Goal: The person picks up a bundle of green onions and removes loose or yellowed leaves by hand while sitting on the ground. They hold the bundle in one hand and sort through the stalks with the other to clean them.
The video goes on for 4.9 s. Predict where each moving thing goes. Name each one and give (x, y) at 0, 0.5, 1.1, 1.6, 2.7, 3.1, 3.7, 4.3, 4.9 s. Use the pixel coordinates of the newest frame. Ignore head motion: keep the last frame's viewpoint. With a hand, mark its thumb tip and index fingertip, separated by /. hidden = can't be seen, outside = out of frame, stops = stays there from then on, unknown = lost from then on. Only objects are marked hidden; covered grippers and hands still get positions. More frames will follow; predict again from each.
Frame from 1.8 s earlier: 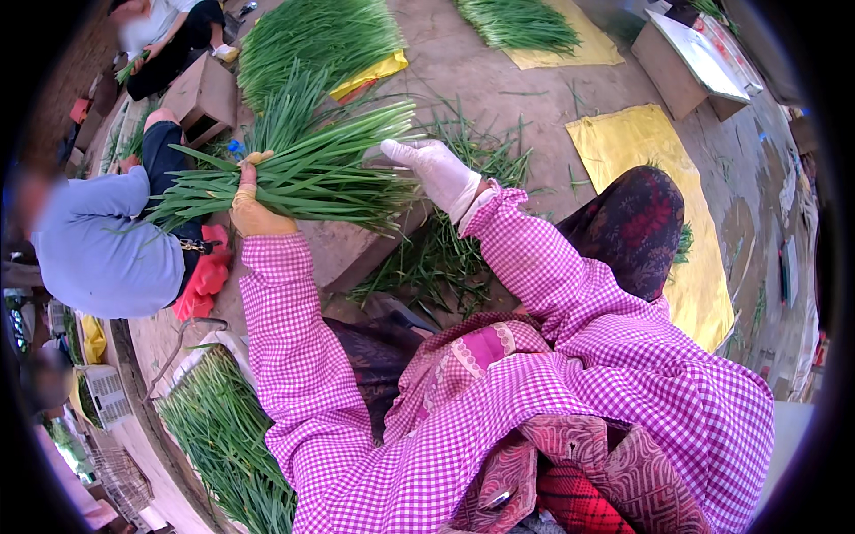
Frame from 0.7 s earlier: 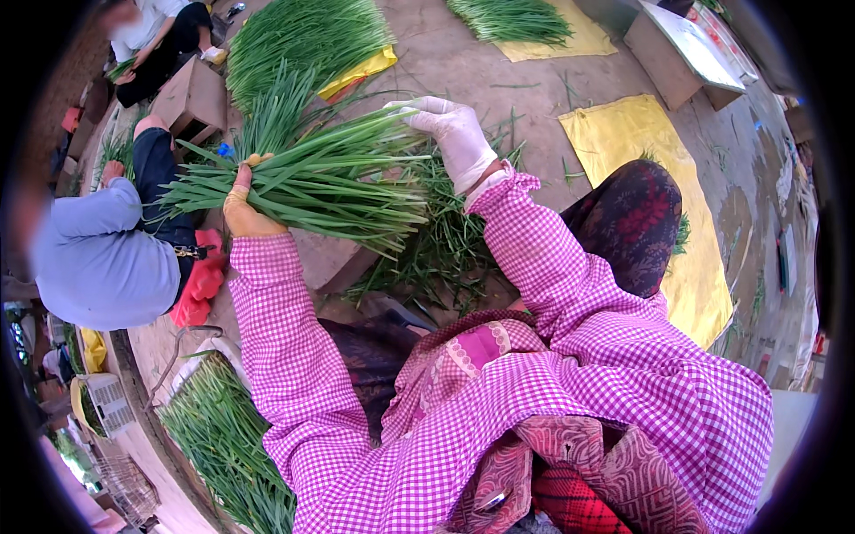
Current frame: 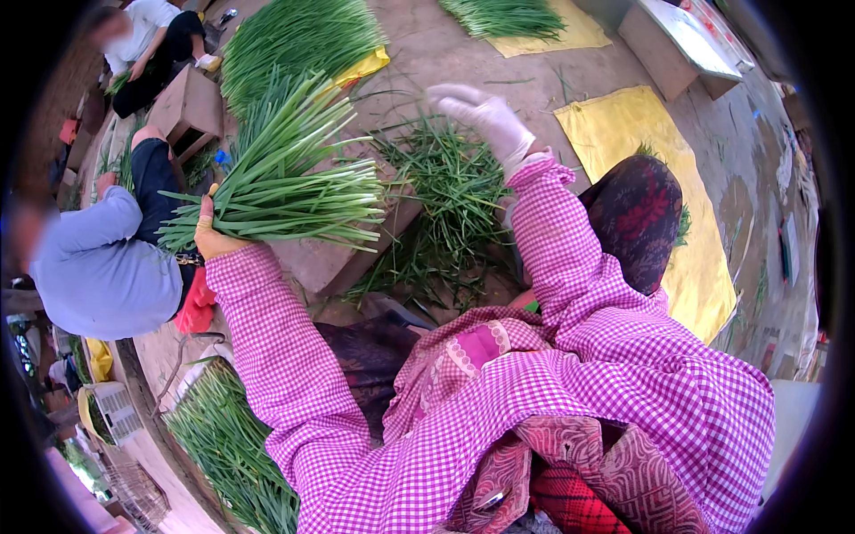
bundle of green onions: (274, 187) (271, 177) (274, 171) (278, 168) (298, 169) (264, 174) (285, 121) (473, 118) (530, 110)
left hand: (207, 199)/(217, 184) (202, 210)/(209, 191) (203, 208)/(210, 191) (207, 201)/(212, 185) (243, 159)/(259, 144) (193, 196)/(200, 182) (330, 127)/(329, 109) (414, 159)/(398, 134) (307, 179)/(312, 178)
right hand: (443, 105)/(433, 93) (425, 128)/(422, 126) (401, 120)/(386, 127) (418, 112)/(403, 114) (355, 142)/(346, 149) (433, 129)/(427, 140) (343, 178)/(344, 103) (476, 86)/(455, 63) (573, 69)/(550, 41)

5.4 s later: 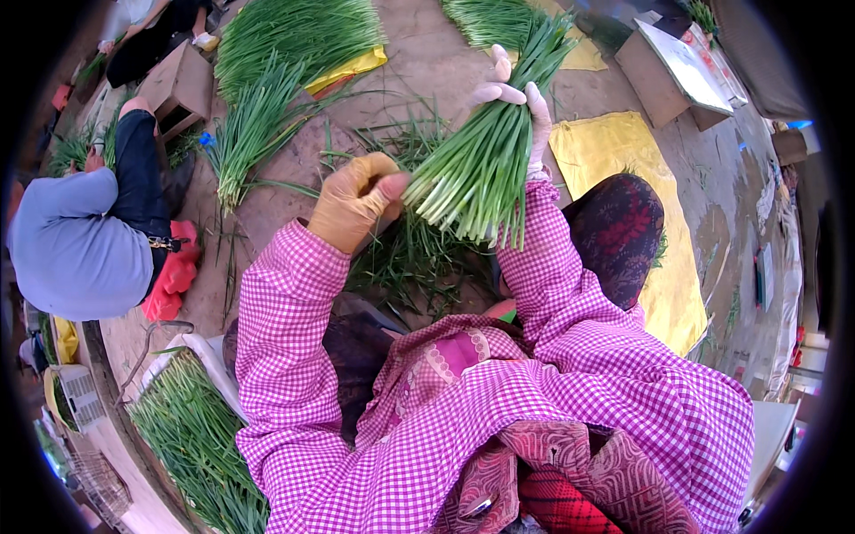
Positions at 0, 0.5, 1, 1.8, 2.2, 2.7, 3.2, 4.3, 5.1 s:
bundle of green onions: (497, 133) (464, 122) (352, 122) (299, 114) (409, 122) (379, 133) (363, 142) (370, 165) (362, 171)
left hand: (393, 173)/(394, 172) (399, 187)/(406, 139) (376, 188)/(387, 177) (341, 177)/(333, 170) (382, 201)/(359, 142) (331, 159)/(326, 153) (350, 189)/(324, 206) (388, 204)/(399, 194) (388, 202)/(392, 187)
right hand: (533, 89)/(500, 56) (466, 92)/(441, 73) (453, 86)/(427, 95) (417, 150)/(436, 130) (375, 151)/(359, 157) (381, 191)/(370, 180) (373, 209)/(360, 192) (433, 103)/(442, 86) (492, 67)/(499, 58)

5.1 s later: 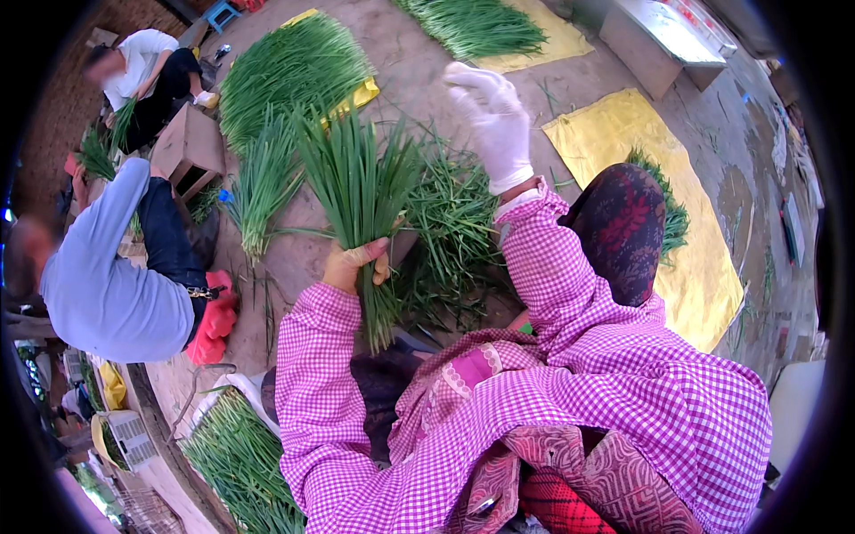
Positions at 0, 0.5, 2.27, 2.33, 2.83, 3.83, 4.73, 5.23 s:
left hand: (385, 239)/(390, 222) (377, 237)/(388, 221) (381, 228)/(376, 232) (380, 228)/(376, 233) (376, 237)/(378, 239) (375, 240)/(372, 233) (386, 258)/(381, 248) (387, 261)/(381, 251)
right hand: (448, 93)/(454, 81) (407, 160)/(404, 152) (379, 198)/(388, 191) (380, 196)/(390, 190) (442, 101)/(446, 96) (412, 156)/(422, 156) (453, 111)/(454, 119) (418, 143)/(423, 130)

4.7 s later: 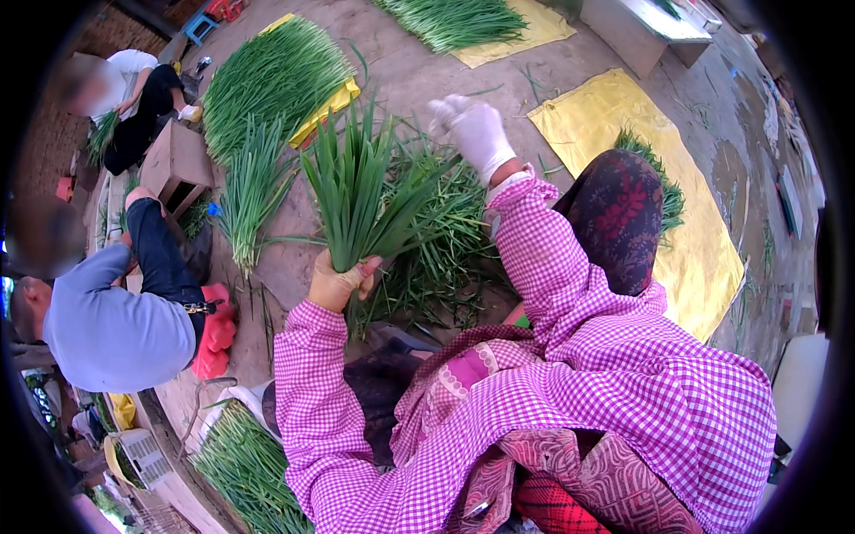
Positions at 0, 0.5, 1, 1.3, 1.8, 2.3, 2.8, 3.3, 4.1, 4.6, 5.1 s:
bundle of green onions: (354, 220) (358, 223) (347, 214) (350, 216) (339, 221) (351, 224) (335, 218) (336, 219) (309, 209) (308, 216) (304, 215)
left hand: (375, 261)/(369, 251) (376, 264)/(369, 255) (366, 255)/(361, 250) (364, 259)/(361, 247) (365, 256)/(358, 252) (370, 258)/(366, 252) (359, 250)/(354, 247) (359, 251)/(355, 250) (289, 251)/(279, 208) (276, 254)/(276, 206) (274, 254)/(268, 209)
right hand: (431, 106)/(434, 115) (397, 143)/(401, 129) (403, 117)/(402, 115) (390, 126)/(391, 120) (430, 92)/(422, 97) (374, 155)/(374, 139) (433, 93)/(431, 77) (431, 94)/(427, 103) (436, 89)/(425, 103) (414, 109)/(407, 118) (391, 184)/(385, 166)

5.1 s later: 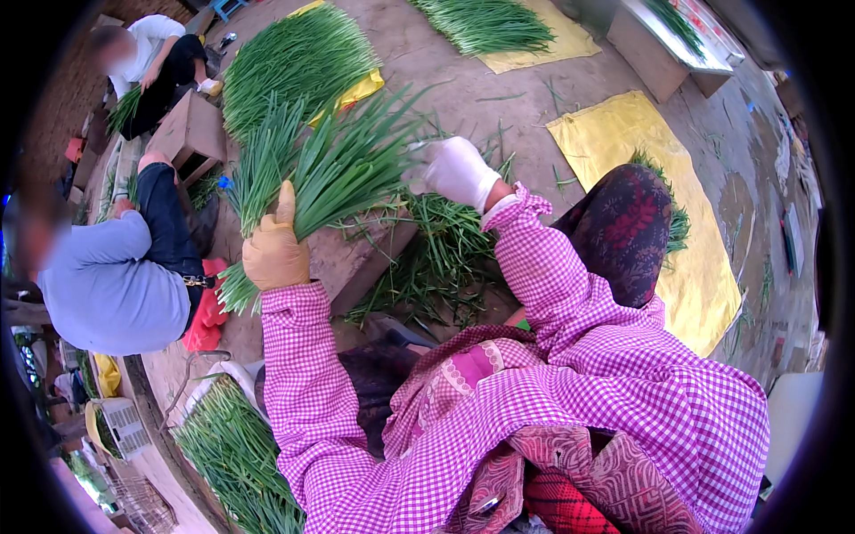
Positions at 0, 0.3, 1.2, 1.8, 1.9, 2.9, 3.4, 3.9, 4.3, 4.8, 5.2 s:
bundle of green onions: (325, 191) (345, 206) (237, 195) outside outside (665, 266) (675, 258) (675, 258) (675, 258) hidden hidden
left hand: (286, 229)/(287, 182) (298, 224)/(313, 186) (277, 191)/(267, 186) (355, 31)/(324, 10) (424, 58)/(395, 23) (378, 214)/(383, 207) (324, 203)/(331, 192) (282, 229)/(285, 218) (234, 235)/(236, 223) (240, 235)/(218, 224) (273, 216)/(232, 210)
right hand: (413, 172)/(409, 154) (427, 114)/(434, 109) (352, 224)/(345, 176) (413, 76)/(407, 55) (504, 47)/(494, 34) (632, 283)/(643, 291) (646, 282)/(643, 282) (645, 229)/(645, 228) (643, 235)/(644, 238) (631, 178)/(627, 181) (540, 112)/(538, 113)

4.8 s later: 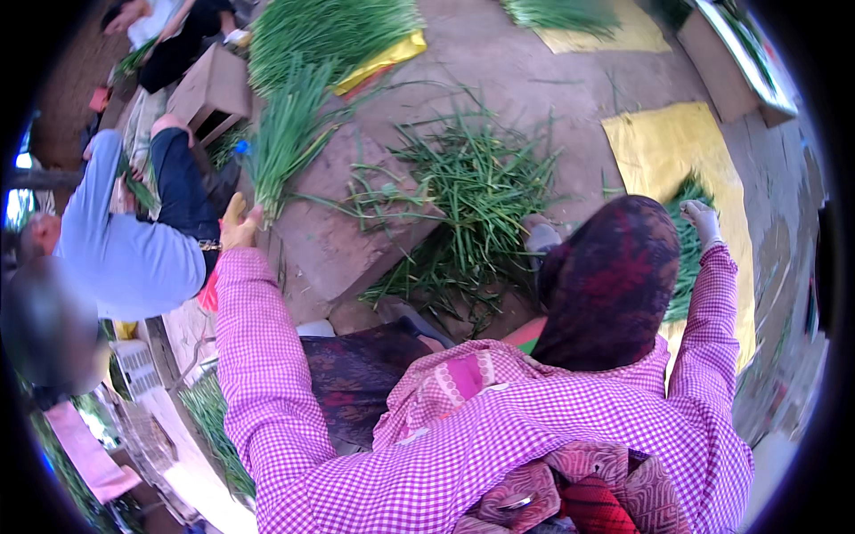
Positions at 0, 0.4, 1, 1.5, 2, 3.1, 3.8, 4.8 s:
bundle of green onions: (285, 140) (292, 130) (307, 142) (356, 176) (356, 176) (356, 176) (356, 176) (347, 165)
left hand: (258, 208)/(237, 194) (296, 185)/(253, 175) (317, 202)/(294, 187) (343, 233)/(309, 202) (219, 530)/(81, 468) outside outside (353, 186)/(348, 197)
right hand: (687, 205)/(682, 206) (608, 122)/(605, 120) (395, 193)/(388, 197) (397, 163)/(398, 160) (408, 176)/(400, 180) (422, 202)/(416, 205) (429, 195)/(421, 199) (361, 168)/(365, 166)

